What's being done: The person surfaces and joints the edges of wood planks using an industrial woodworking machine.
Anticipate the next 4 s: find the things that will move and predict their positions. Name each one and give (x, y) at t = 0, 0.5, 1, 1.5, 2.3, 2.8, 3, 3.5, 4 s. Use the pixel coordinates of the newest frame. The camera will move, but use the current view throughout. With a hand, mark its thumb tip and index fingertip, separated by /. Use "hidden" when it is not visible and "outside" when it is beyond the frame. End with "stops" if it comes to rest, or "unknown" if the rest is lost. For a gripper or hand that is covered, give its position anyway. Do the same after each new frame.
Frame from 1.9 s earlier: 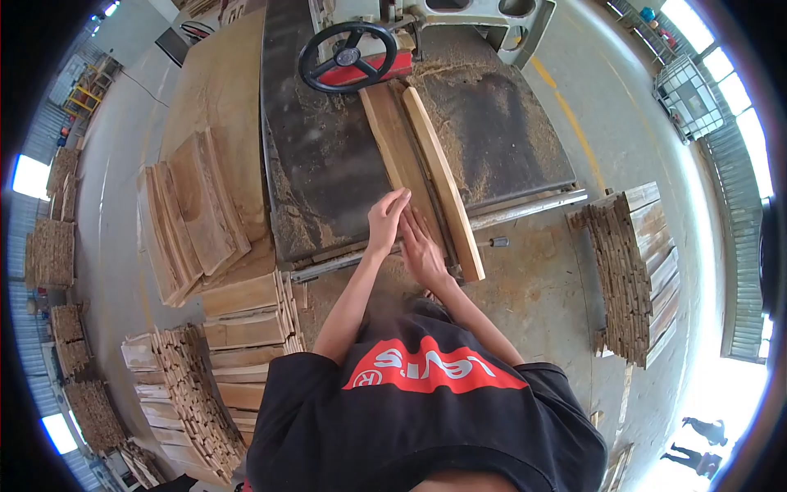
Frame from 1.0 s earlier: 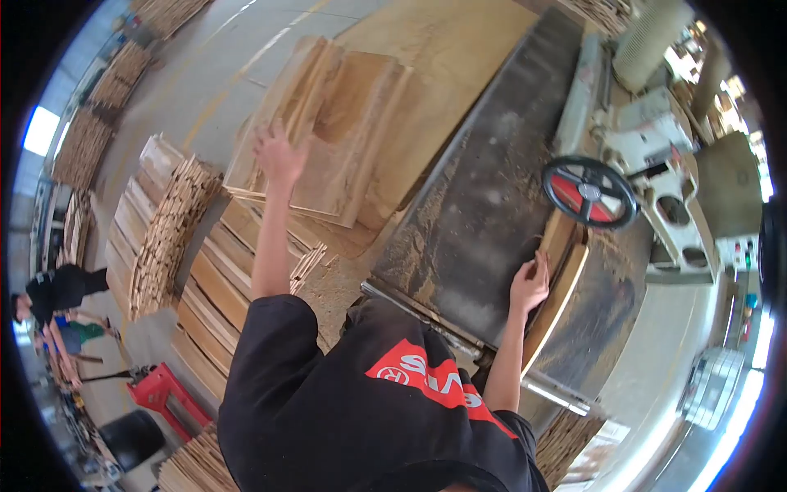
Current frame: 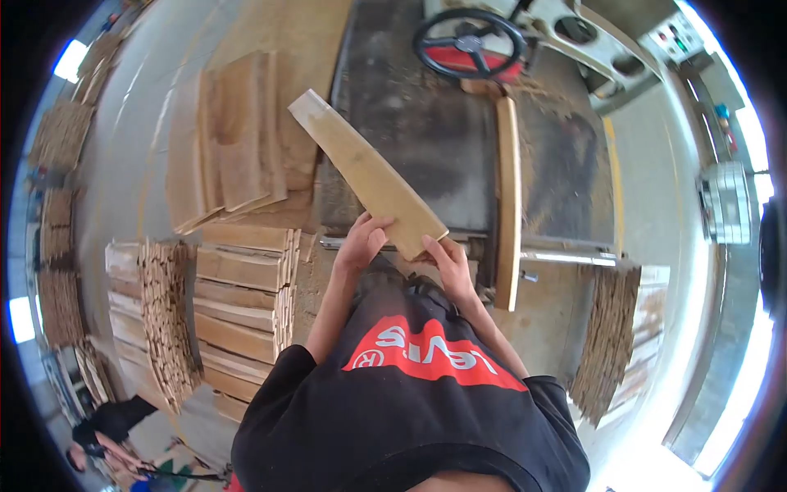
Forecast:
slim light wood plank: (369, 172) (454, 188) (475, 165) (473, 133) (464, 99) hidden hidden hidden hidden
smooth straight-edged wood plank: (188, 150) (188, 150) (188, 150) (188, 150) (200, 145) (371, 174) (432, 202) (457, 235) (484, 204)
left hand: (385, 216)/(394, 206) (462, 258)/(441, 218) (474, 214)/(461, 178) (328, 131)/(310, 109) (230, 170)/(195, 184) (339, 220)/(366, 212) (393, 247)/(409, 246) (416, 236)/(469, 243) (453, 250)/(440, 237)
right hand: (428, 237)/(413, 235) (458, 292)/(445, 293) (470, 249)/(454, 262) (476, 182)/(465, 192) (436, 146)/(429, 153) (383, 275)/(412, 226) (425, 297)/(462, 256) (448, 340)/(465, 307) (466, 299)/(455, 297)

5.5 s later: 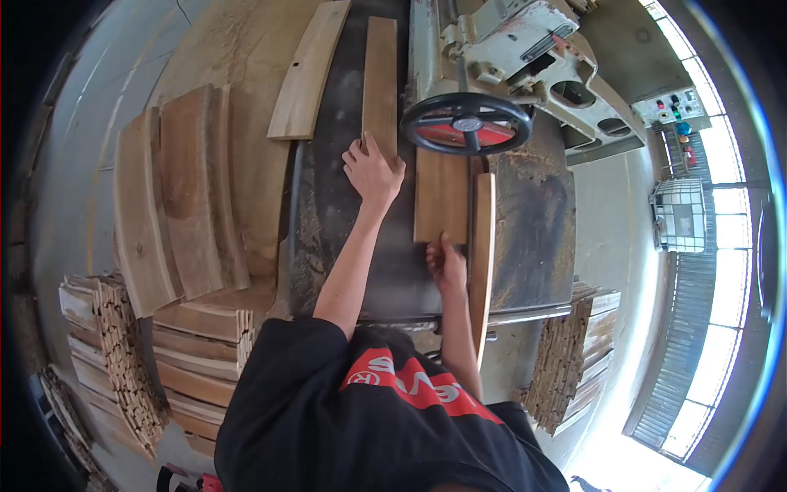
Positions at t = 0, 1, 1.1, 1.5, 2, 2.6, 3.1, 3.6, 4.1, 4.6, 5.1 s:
narrow tan wood plank: (380, 89) (397, 338) (401, 340) (452, 326) (477, 280) (453, 204) (460, 208) (472, 226) hidden hidden hidden
smooth straight-edged wood plank: (441, 184) (468, 192) hidden hidden hidden hidden hidden hidden hidden hidden hidden
pale wood plank with knot hole: (307, 70) (307, 70) (307, 70) (307, 70) (307, 70) (307, 70) (327, 101) (356, 294) (422, 331) (459, 315) (459, 253)
left hand: (398, 159)/(366, 134) (347, 343)/(383, 337) (357, 346)/(388, 340) (427, 380)/(421, 359) (456, 347)/(439, 300) (377, 160)/(367, 136) (340, 151)/(318, 135) (333, 348)/(361, 324) (403, 378)/(405, 352) (443, 367)/(434, 334) (454, 299)/(443, 275)
right hand: (445, 235)/(434, 243) (394, 396)/(402, 373) (400, 398)/(411, 378) (426, 387)/(429, 377) (442, 340)/(430, 342) (449, 280)/(440, 298) (452, 255)/(444, 271) (409, 328)/(400, 309) (414, 394)/(420, 376) (438, 369)/(432, 360) (442, 293)/(432, 299)

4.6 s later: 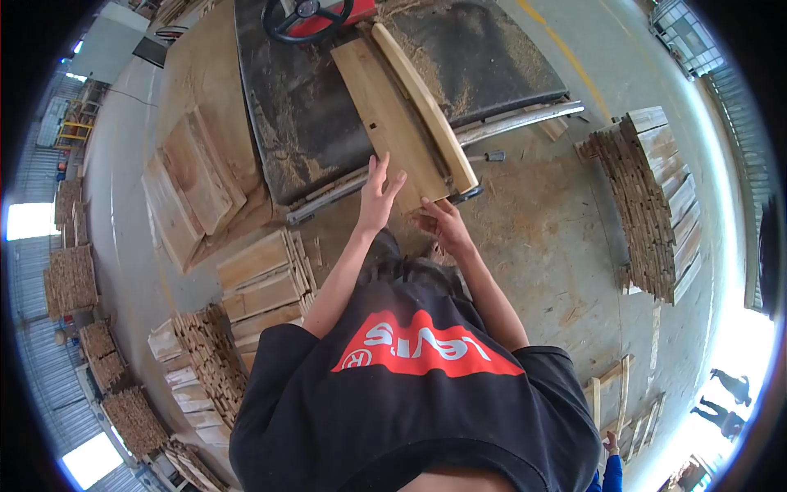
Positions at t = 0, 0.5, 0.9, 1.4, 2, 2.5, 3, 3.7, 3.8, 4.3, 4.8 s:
pale wood plank with knot hole: (391, 121) (363, 79) (349, 62) (333, 52) (298, 57) hidden hidden hidden hidden hidden hidden
wide pale live-edge plank: (172, 212) (172, 212) (172, 212) (169, 212) (163, 246) (164, 251) (193, 250) (289, 178) (296, 162) (277, 113) (243, 91)
left hand: (401, 174)/(387, 156) (376, 110)/(365, 104) (258, 127)/(250, 120) (183, 208)/(158, 231) (179, 251)/(154, 273) (187, 285)/(189, 285) (280, 284)/(244, 266) (363, 270)/(299, 223) (368, 253)/(308, 205) (349, 176)/(302, 142) (262, 134)/(230, 128)
right hand: (427, 199)/(422, 197) (391, 127)/(387, 138) (375, 93)/(375, 102) (363, 66)/(357, 76) (350, 100)/(340, 104) (312, 101)/(314, 113) (247, 238)/(254, 236) (392, 227)/(384, 219) (397, 227)/(389, 216) (365, 170)/(363, 187) (347, 120)/(347, 132)

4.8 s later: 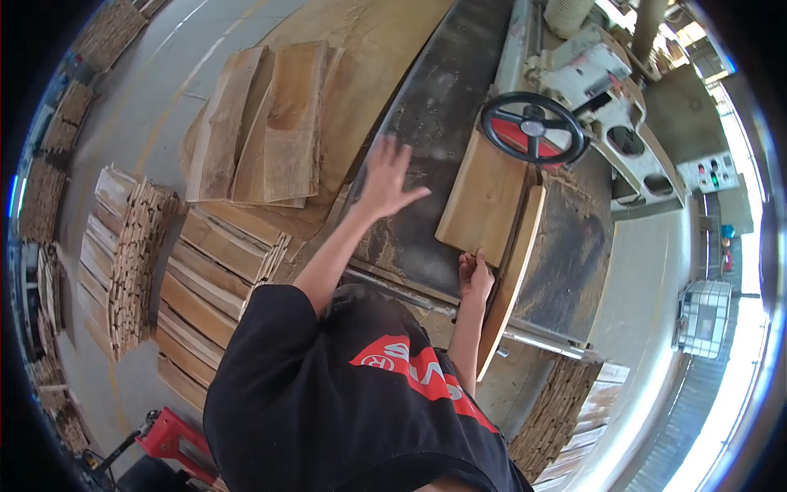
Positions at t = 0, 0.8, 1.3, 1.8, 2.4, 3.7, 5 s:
wide pale live-edge plank: (487, 191) (465, 138) (465, 138) hidden hidden hidden hidden
wood plank with reddish-brown patch: (294, 121) (305, 129) (317, 210) (359, 268) (409, 296) (485, 240) (474, 136)
left hand: (426, 191)/(405, 146) (324, 178)/(298, 165) (277, 253)/(309, 238) (321, 304)/(358, 304) (384, 322)/(416, 324) (440, 314)/(451, 247) (302, 143)/(252, 111)
right hand: (482, 249)/(471, 253) (470, 199)/(458, 203) (346, 245)/(344, 247) (384, 320)/(390, 312) (382, 370)/(424, 332) (463, 273)/(488, 265) (470, 184)/(479, 173)

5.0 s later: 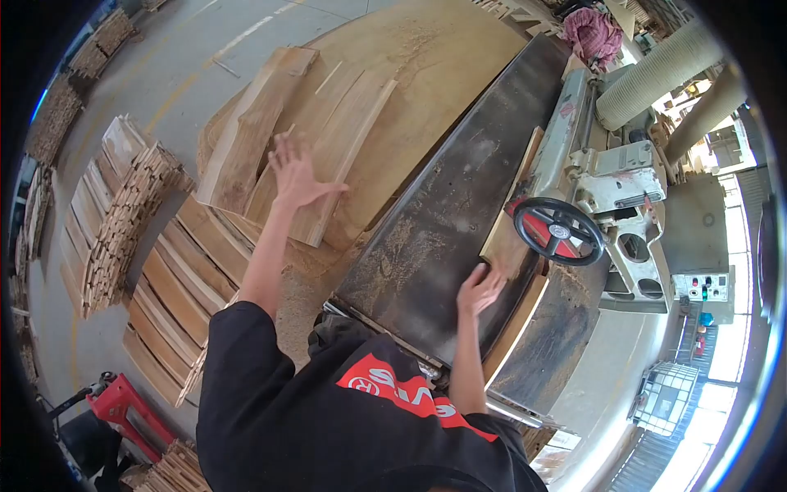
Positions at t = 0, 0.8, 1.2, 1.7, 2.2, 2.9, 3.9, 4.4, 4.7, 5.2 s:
wood plank with reddish-brown patch: (508, 234) (548, 164) stops
broad wood plank with centre streak: (326, 150) (319, 180) (356, 258) (413, 328) (468, 352) (512, 318) (511, 213) (554, 175) (554, 175) hidden
tapered live-edge wood plank: (253, 127) (253, 127) (253, 127) (253, 127) (253, 127) (253, 127) (253, 127) (259, 115) (312, 163) (414, 294)
left hand: (343, 183)/(301, 133) (268, 256)/(267, 254) (346, 387)/(350, 364) (346, 390)/(347, 346) (390, 403)/(406, 350) (423, 363)/(446, 305) (291, 150)/(252, 121) (263, 171)/(227, 136) (294, 220)/(293, 202) (373, 341)/(393, 339)
right hand: (486, 264)/(496, 256) (368, 303)/(378, 286) (356, 310)/(363, 296) (412, 379)/(414, 367) (435, 395)/(448, 389) (468, 344)/(478, 339) (514, 265)/(518, 259) (492, 283)/(502, 278) (487, 281)/(500, 279) (415, 378)/(433, 359)

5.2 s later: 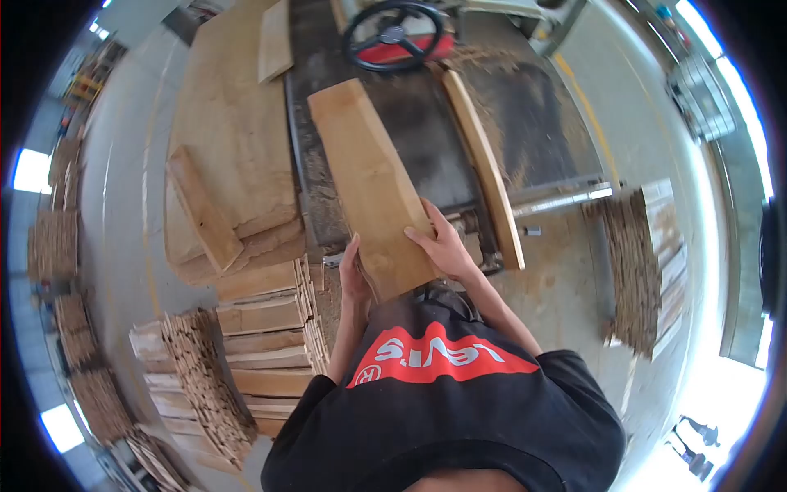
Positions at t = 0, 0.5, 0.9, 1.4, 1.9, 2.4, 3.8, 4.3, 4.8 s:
wood plank with reddish-brown patch: hidden hidden hidden (289, 26) (289, 26) (281, 23) (366, 214) (383, 233) (437, 209)
tapered live-edge wood plank: (373, 187) (404, 216) (411, 197) (434, 164) (428, 130) (424, 115) hidden hidden hidden
left hand: (354, 238)/(371, 223) (397, 276)/(434, 257) (412, 254)/(409, 245) (465, 255)/(424, 213) (406, 168)/(395, 144) (310, 45)/(282, 42) (351, 262)/(393, 235) (359, 274)/(396, 244) (442, 295)/(426, 248)
right hand: (409, 231)/(415, 206) (402, 339)/(398, 286) (440, 326)/(449, 281) (470, 257)/(464, 254) (450, 185)/(440, 201) (434, 136)/(428, 152) (432, 242)/(433, 230) (435, 294)/(436, 262) (453, 284)/(445, 277)

